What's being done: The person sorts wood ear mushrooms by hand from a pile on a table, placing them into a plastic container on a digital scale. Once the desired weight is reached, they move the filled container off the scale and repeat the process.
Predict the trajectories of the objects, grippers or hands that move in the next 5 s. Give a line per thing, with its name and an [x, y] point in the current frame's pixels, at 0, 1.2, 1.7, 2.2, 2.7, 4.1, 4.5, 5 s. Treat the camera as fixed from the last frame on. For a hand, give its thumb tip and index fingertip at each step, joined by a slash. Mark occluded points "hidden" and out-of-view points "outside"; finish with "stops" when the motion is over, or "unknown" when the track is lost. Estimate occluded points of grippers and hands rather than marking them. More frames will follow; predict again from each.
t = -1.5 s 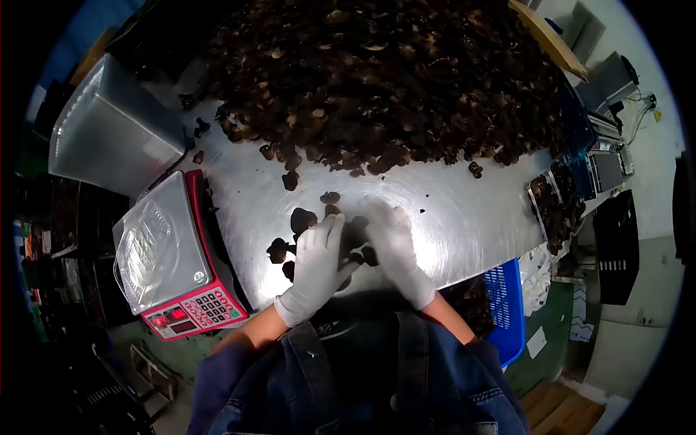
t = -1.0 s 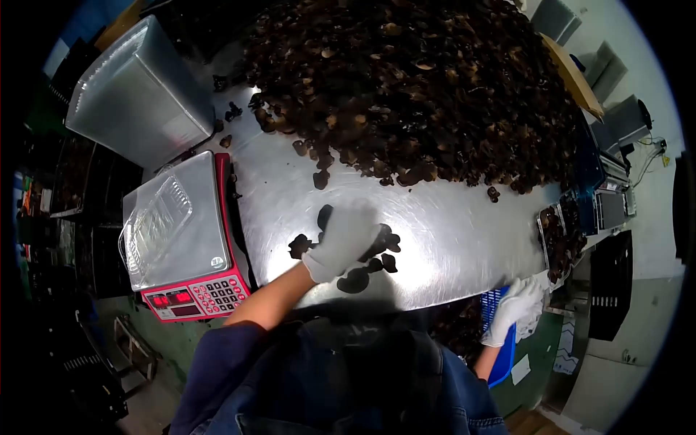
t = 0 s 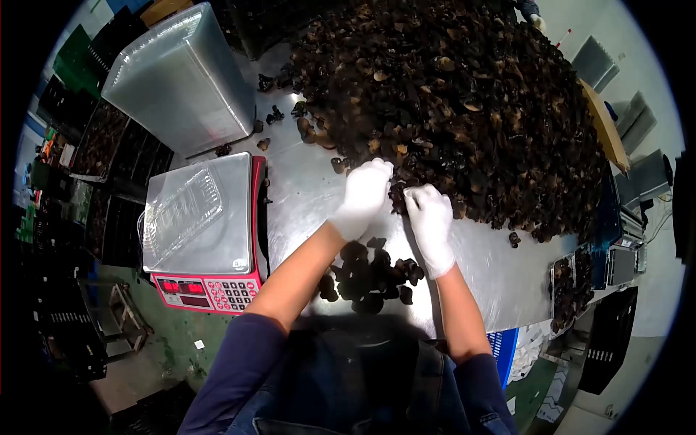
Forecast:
left hand: [384, 183]/[385, 175] [391, 208]/[389, 200] [414, 222]/[418, 205] [404, 222]/[403, 221] [392, 237]/[385, 232] [390, 191]/[390, 188] [365, 238]/[367, 235] [380, 181]/[374, 176]
right hand: [407, 195]/[410, 196] [407, 216]/[413, 202] [443, 234]/[447, 220] [447, 215]/[457, 196] [419, 287]/[419, 275] [407, 198]/[413, 180] [418, 246]/[419, 227] [416, 212]/[420, 202]

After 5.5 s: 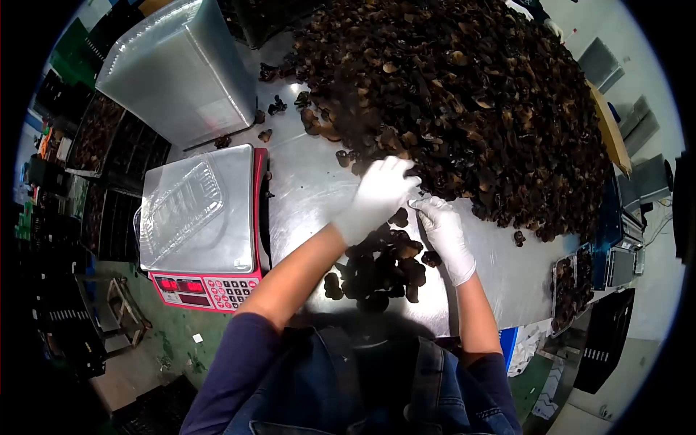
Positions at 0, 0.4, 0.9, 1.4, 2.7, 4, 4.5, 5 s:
clear plastic tray: [179, 208] [179, 208] [179, 208] [179, 208] [179, 208] [198, 206] [192, 211] [192, 211]
handful of wood ear mushrooms: [381, 268] [381, 268] [381, 268] [381, 268] [402, 258] [190, 213] stops
left hand: [403, 193]/[418, 178] [375, 159]/[390, 146] [370, 165]/[389, 152] [330, 233]/[347, 222] [393, 268]/[398, 244] [184, 251]/[158, 196] [185, 269]/[159, 226] [366, 246]/[368, 234]
right hand: [420, 211]/[414, 206] [403, 200]/[392, 185] [501, 303]/[501, 295] [431, 225]/[434, 216] [393, 267]/[406, 236] [317, 171]/[321, 142] [451, 320]/[449, 304] [405, 200]/[410, 194]

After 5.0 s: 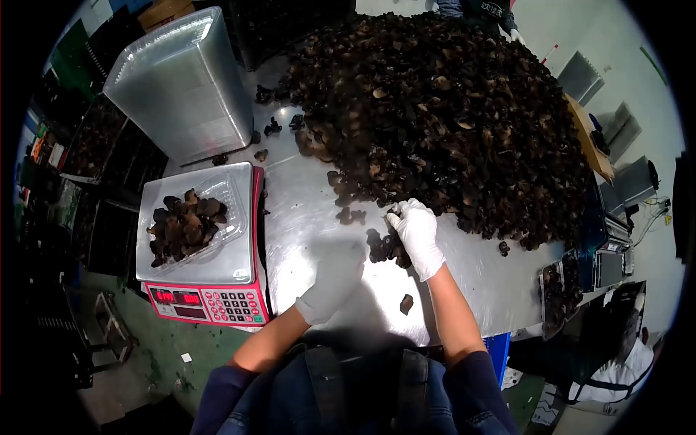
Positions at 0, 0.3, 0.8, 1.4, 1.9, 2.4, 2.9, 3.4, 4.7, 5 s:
small handful of wood ear mushrooms: [386, 247] [386, 247] [386, 247] [386, 247] [386, 247] [386, 247] [401, 253] [278, 194] hidden hidden
left hand: [359, 260]/[360, 248] [362, 225]/[365, 217] [376, 218]/[377, 211] [447, 311]/[445, 308] [370, 260]/[380, 242] [367, 280]/[352, 221] [387, 261]/[402, 227] [263, 207]/[262, 185] [158, 250]/[143, 221] [148, 254]/[126, 223]
right hand: [394, 216]/[399, 210] [417, 217]/[413, 215] [481, 341]/[481, 337] [518, 341]/[516, 342] [413, 263]/[413, 262] [426, 238]/[427, 227] [396, 268]/[404, 232] [280, 203]/[270, 178] [241, 202]/[238, 192] [258, 200]/[251, 192]

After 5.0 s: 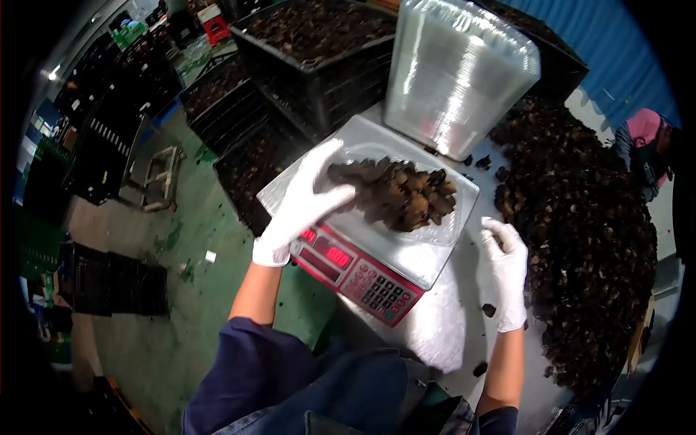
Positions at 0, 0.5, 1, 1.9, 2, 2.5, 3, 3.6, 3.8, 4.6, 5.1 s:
clear plastic tray: [398, 195] [398, 195] [398, 195] [480, 279] [505, 318] [524, 422] [543, 421] [537, 425] stops
clear plastic tray: hidden hidden hidden hidden hidden hidden hidden hidden hidden [446, 181] [432, 230]
left hand: [346, 193]/[339, 143] [350, 164]/[359, 152] [473, 322]/[481, 313] [439, 249]/[446, 221] [483, 296]/[495, 267] [557, 314]/[575, 288] [455, 15]/[452, 15] [428, 10]/[435, 11] [430, 8]/[436, 10] [431, 217]/[446, 218] [498, 328]/[521, 305]
right hand: [485, 234]/[484, 223] [498, 253]/[498, 243] [533, 280]/[533, 268] [535, 300]/[528, 282] [547, 343]/[544, 327] outside [541, 432]/[548, 430] [542, 396]/[540, 397] [548, 384]/[552, 382] [482, 391]/[504, 382] [557, 314]/[582, 308]

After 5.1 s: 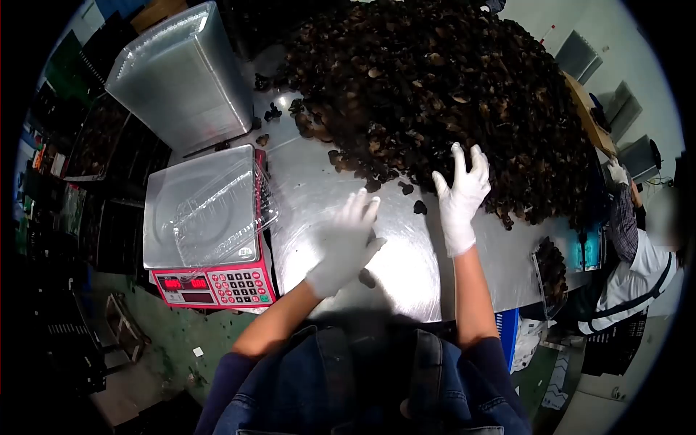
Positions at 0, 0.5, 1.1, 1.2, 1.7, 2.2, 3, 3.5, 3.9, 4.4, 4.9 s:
clear plastic tray: [225, 212] [224, 214] [202, 211] stops
left hand: [379, 235]/[376, 199] [289, 235]/[270, 200] [319, 263]/[312, 226] [363, 271]/[358, 232] [355, 251]/[345, 224] [381, 250]/[384, 230] [395, 222]/[393, 198] [358, 251]/[349, 224] [365, 251]/[355, 225] [369, 250]/[355, 223] [391, 241]/[394, 222]
right hand: [438, 173]/[458, 146] [434, 229]/[430, 218] [417, 247]/[427, 224] [418, 257]/[427, 234] [461, 203]/[461, 190] [425, 268]/[447, 242] [467, 323]/[484, 298] [570, 232]/[573, 219] [605, 165]/[611, 155] [530, 197]/[532, 186] [419, 257]/[422, 243]

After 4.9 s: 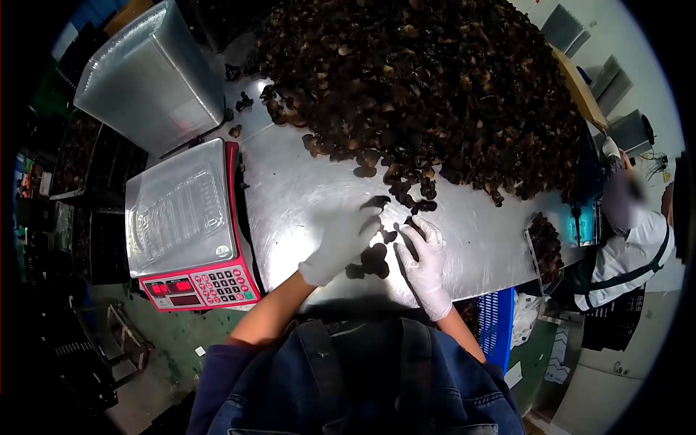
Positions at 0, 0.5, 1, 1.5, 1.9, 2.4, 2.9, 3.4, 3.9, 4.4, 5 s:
handful of wood ear mushrooms: [372, 258] [372, 258] [372, 258] [372, 258] [377, 225] [376, 229] [389, 217] [358, 195] [170, 204] stops
left hand: [373, 226]/[376, 206] [394, 177]/[387, 170] [350, 187]/[349, 185] [355, 180]/[358, 171] [357, 212]/[369, 185] [366, 287]/[337, 215] [386, 237]/[388, 188] [348, 203]/[346, 179] [175, 222]/[155, 191] [153, 242]/[129, 203] [383, 251]/[382, 235]
right hand: [404, 240]/[406, 226] [418, 215]/[416, 208] [608, 182]/[611, 174] [417, 185]/[420, 177] [413, 198]/[411, 181] [393, 284]/[430, 216] [392, 237]/[391, 191] [347, 193]/[351, 171] [189, 206]/[168, 175] [397, 184]/[395, 163] [377, 175]/[381, 159]

